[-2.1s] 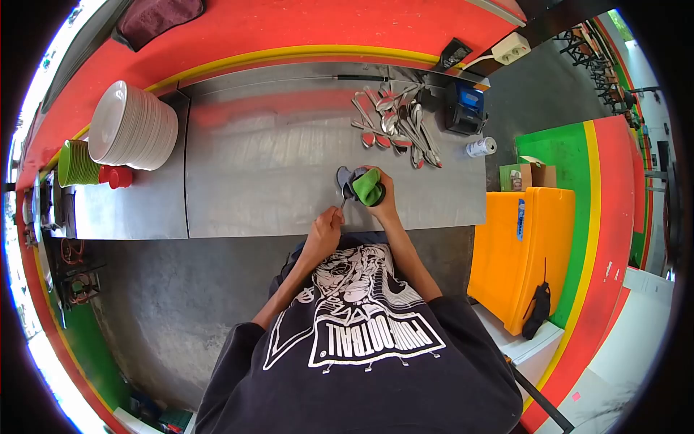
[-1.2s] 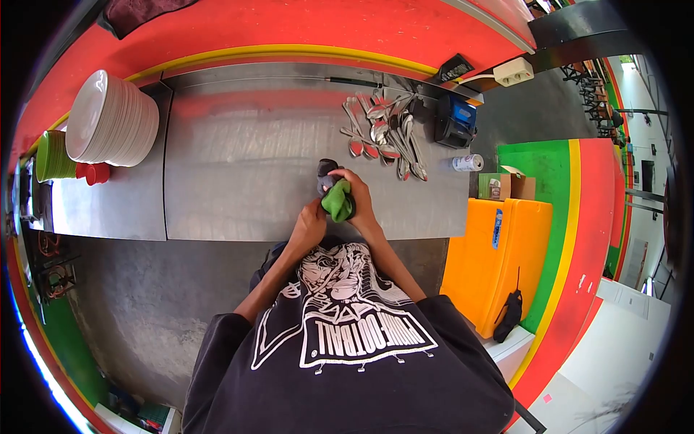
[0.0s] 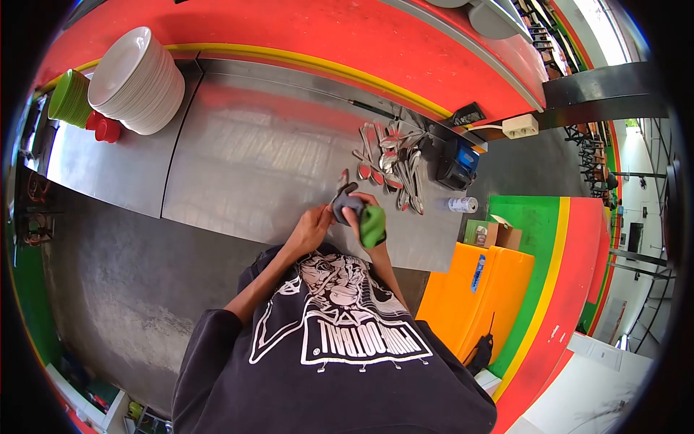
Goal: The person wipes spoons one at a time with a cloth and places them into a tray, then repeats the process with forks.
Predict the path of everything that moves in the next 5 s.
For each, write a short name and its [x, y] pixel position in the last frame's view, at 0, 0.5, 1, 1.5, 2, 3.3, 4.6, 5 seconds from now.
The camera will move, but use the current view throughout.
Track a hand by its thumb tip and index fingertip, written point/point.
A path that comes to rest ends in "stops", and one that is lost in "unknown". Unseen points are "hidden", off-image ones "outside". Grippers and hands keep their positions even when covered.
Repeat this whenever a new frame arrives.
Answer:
green and grey cloth: [362, 216] [351, 207] [375, 193] [376, 223] [399, 194] [375, 224] [416, 193] [446, 174]
metal spoon: [338, 190] [335, 209] [345, 223] [353, 216] [369, 235] [355, 212] [389, 208] [420, 134]
left hand: [330, 206]/[328, 223] [333, 213]/[328, 221] [326, 233]/[318, 242] [342, 227]/[332, 239] [347, 249]/[334, 259] [342, 241]/[341, 250] [382, 159]/[381, 158] [437, 80]/[424, 84]
right hand: [344, 210]/[351, 199] [341, 189]/[363, 170] [366, 189]/[369, 182] [368, 195]/[380, 189] [392, 182]/[394, 184] [350, 218]/[348, 211] [394, 183]/[378, 175] [416, 157]/[411, 141]

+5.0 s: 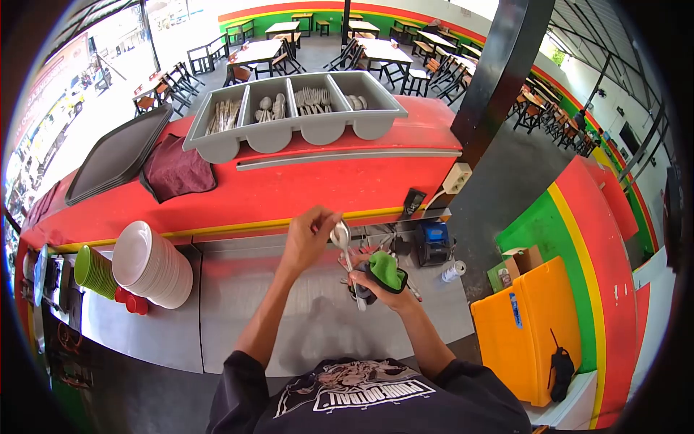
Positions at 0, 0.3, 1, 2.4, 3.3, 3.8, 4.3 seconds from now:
green and grey cloth: [382, 273] [406, 214] [393, 102] [392, 135] [357, 296] [357, 301] [339, 342]
metal spoon: [348, 258] [356, 156] [361, 96] hidden hidden hidden hidden
metal spoon: [356, 284] [356, 284] [356, 284] [356, 284] [356, 284] [351, 295] [349, 324]
left hand: [338, 216]/[335, 223] [343, 104]/[335, 115] [343, 90]/[342, 84] [345, 120]/[344, 113] [323, 306]/[326, 306] [323, 326]/[325, 328] [328, 337]/[327, 338]
right hand: [352, 275]/[347, 265] [374, 208]/[375, 182] [381, 107]/[380, 104] [375, 126]/[378, 121] [359, 298]/[362, 281] [362, 298]/[362, 290] [340, 339]/[334, 331]

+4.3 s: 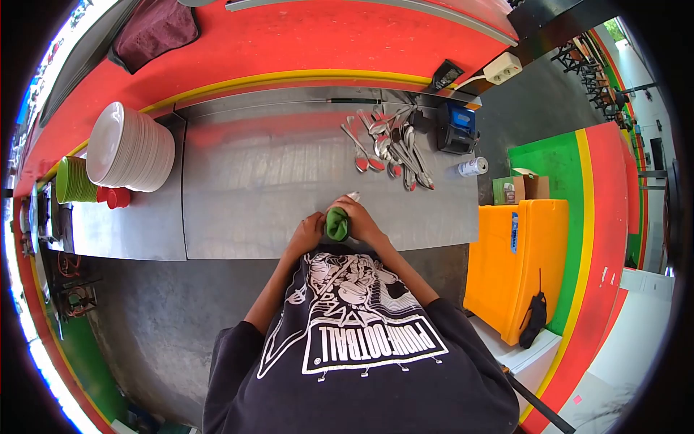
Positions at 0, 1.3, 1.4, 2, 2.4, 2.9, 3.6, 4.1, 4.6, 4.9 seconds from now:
green and grey cloth: [336, 224] [389, 184] [401, 184] [370, 191] [389, 211] [401, 209] [416, 197] [394, 180] [404, 151] [421, 156]
metal spoon: [349, 202] [352, 214] [349, 210] [342, 224] [357, 242] [369, 243] [349, 214] [362, 214] [363, 201] [331, 182]
left hand: [324, 216]/[323, 216] [330, 231]/[331, 235] [329, 228]/[329, 235] [342, 231]/[341, 242] [356, 247]/[350, 257] [364, 251]/[356, 262] [334, 235]/[331, 248] [353, 226]/[344, 241] [349, 214]/[340, 228] [319, 205]/[317, 222]
right hand: [338, 220]/[332, 209] [383, 177]/[387, 173] [398, 173]/[402, 170] [374, 185]/[352, 185] [396, 194]/[378, 209] [406, 191]/[391, 213] [432, 186]/[413, 178] [399, 164]/[377, 173] [387, 145]/[386, 151] [414, 147]/[410, 150]

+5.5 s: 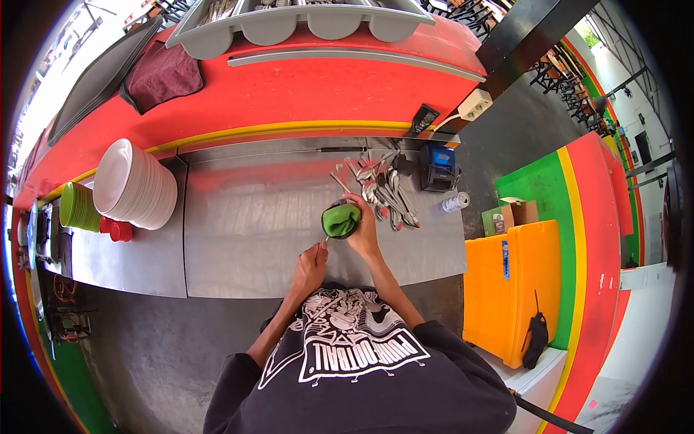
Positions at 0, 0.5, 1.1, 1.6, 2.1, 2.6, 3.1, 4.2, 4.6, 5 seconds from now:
green and grey cloth: [340, 219] [364, 211] [356, 216] [370, 208] [363, 215] [340, 220] [370, 227] [348, 225] [339, 233] [346, 236]
metal spoon: [327, 238] [334, 226] [341, 254] [348, 248] [334, 241] [330, 250] [326, 225] [336, 207] [320, 217] [327, 216]
left hand: [324, 244]/[321, 258] [324, 244]/[323, 264] [340, 258]/[331, 280] [340, 257]/[332, 268] [327, 251]/[322, 274] [326, 253]/[319, 276] [314, 244]/[311, 267] [316, 217]/[313, 214] [331, 209]/[316, 206] [322, 186]/[322, 184]
right hand: [337, 219]/[344, 197] [363, 206]/[364, 198] [348, 202]/[347, 203] [370, 190]/[369, 191] [356, 213]/[357, 203] [342, 222]/[342, 207] [364, 221]/[365, 213] [338, 229]/[338, 219] [336, 236]/[336, 223] [343, 242]/[341, 226]

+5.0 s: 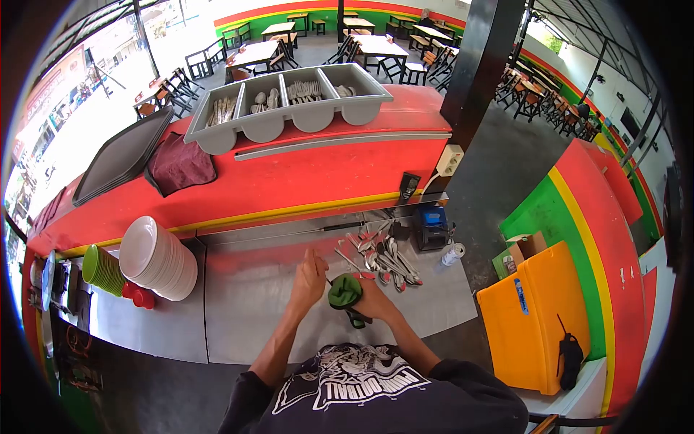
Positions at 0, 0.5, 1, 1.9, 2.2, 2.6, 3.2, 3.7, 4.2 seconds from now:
green and grey cloth: [346, 295] [374, 266] [394, 151] [375, 91] [372, 90] [370, 89] [375, 215] [394, 309] [404, 320]
metal spoon: [327, 280] [335, 217] [354, 107] [351, 81] [351, 85] hidden hidden hidden hidden
left hand: [320, 255]/[320, 254] [320, 168]/[324, 171] [332, 76]/[333, 82] [337, 77]/[339, 71] [339, 83]/[345, 75] [342, 78]/[348, 73] [340, 280]/[342, 274] [349, 300]/[351, 305] [355, 279]/[356, 284]
right hand: [343, 301]/[341, 288] [366, 268]/[361, 250] [386, 149]/[386, 134] [372, 91]/[377, 89] [372, 89]/[377, 89] [374, 89]/[377, 88] [371, 213]/[370, 204] [392, 304]/[391, 304] [403, 312]/[402, 311]

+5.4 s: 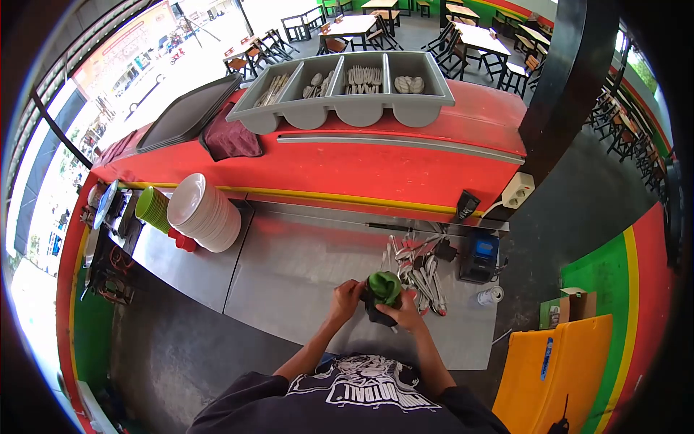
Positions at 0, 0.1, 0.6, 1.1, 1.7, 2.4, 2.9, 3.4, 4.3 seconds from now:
green and grey cloth: [382, 293] [378, 296] [390, 302] [388, 304] [396, 301] [386, 304] [407, 295] [407, 305] [429, 298]
metal spoon: [364, 288] [363, 290] [371, 332] [368, 329] [372, 320] [372, 327] [381, 322] [376, 332] [378, 312]
left hand: [361, 284]/[360, 288] [361, 286]/[361, 288] [373, 293]/[372, 298] [373, 327]/[368, 332] [360, 332]/[363, 337] [365, 332]/[362, 340] [372, 331]/[369, 342] [369, 335]/[368, 350] [364, 332]/[363, 345]
right hand: [378, 306]/[384, 283] [373, 307]/[381, 284] [378, 304]/[383, 293] [379, 306]/[384, 294] [405, 302]/[408, 290] [388, 308]/[393, 291] [409, 297]/[414, 285] [411, 296]/[392, 294] [426, 291]/[421, 290]

